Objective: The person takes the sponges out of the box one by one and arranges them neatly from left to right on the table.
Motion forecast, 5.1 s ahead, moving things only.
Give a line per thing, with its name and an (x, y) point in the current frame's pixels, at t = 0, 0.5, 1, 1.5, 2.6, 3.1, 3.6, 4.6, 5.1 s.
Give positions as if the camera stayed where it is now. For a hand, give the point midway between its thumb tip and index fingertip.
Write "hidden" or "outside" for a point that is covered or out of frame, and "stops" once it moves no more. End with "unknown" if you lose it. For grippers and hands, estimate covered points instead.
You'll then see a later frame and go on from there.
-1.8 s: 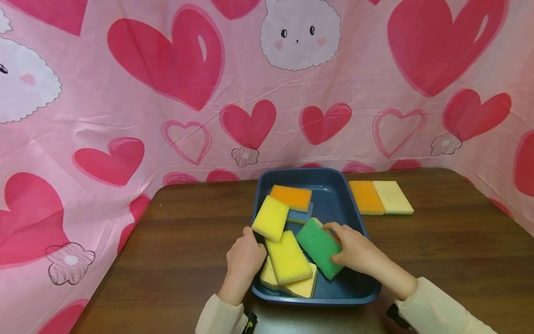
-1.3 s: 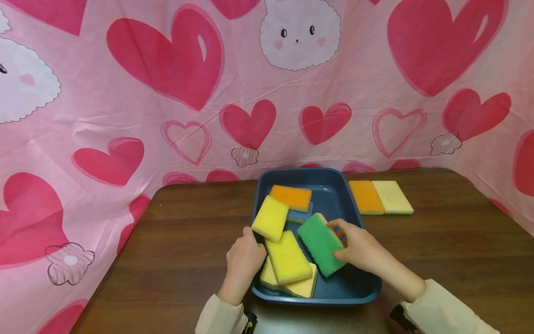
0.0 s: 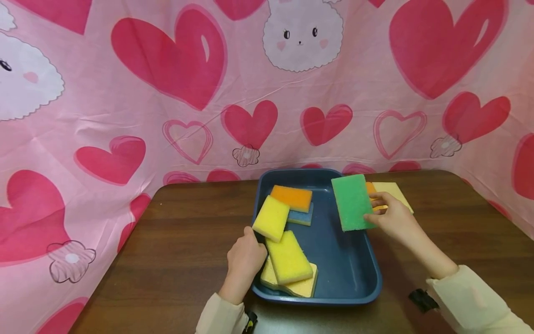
green sponge: (353, 202) (374, 191) (396, 184) (414, 182) (425, 192) (429, 196) (429, 197) (423, 198) (420, 199)
right hand: (369, 207) (391, 202) (409, 194) (431, 191) unknown

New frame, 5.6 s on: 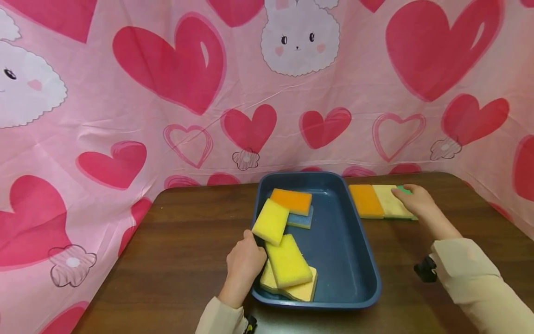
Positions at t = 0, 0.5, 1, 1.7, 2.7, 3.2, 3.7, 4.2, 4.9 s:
bright yellow sponge: (289, 261) (289, 261) (289, 261) (289, 261) (288, 261) (288, 260) (287, 259) (291, 259) (299, 253)
right hand: (404, 186) (354, 193) (318, 221) (303, 249) (293, 255) (293, 254) (296, 248) (299, 250) (307, 244)

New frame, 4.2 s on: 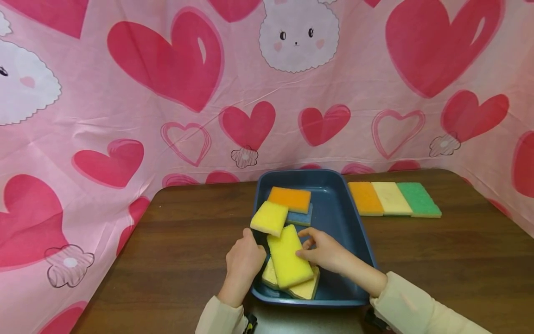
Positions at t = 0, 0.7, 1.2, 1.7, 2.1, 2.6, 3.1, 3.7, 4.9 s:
bright yellow sponge: (290, 257) (298, 251) (307, 240) (317, 229) (323, 227) (333, 224) (352, 217) (374, 209) (387, 218)
right hand: (298, 248) (306, 242) (318, 233) (329, 223) (336, 219) (348, 215) (369, 210) (393, 206) (406, 217)

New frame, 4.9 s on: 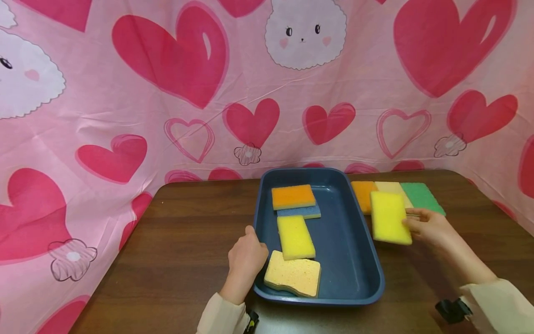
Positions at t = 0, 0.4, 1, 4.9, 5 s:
bright yellow sponge: (390, 218) (388, 226) (385, 233) stops
right hand: (410, 217) (406, 225) (403, 232) unknown

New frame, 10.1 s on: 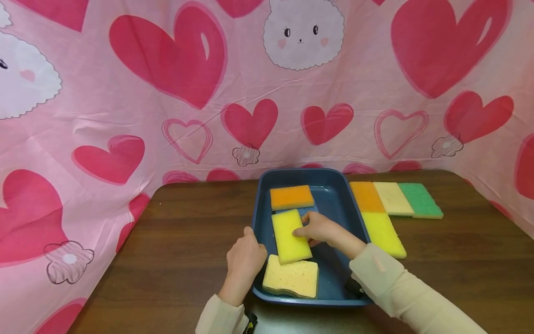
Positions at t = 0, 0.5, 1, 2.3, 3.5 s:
bright yellow sponge: (291, 237) (292, 234) (295, 225) (316, 203) (355, 200)
right hand: (299, 232) (300, 227) (303, 219) (326, 197) (366, 190)

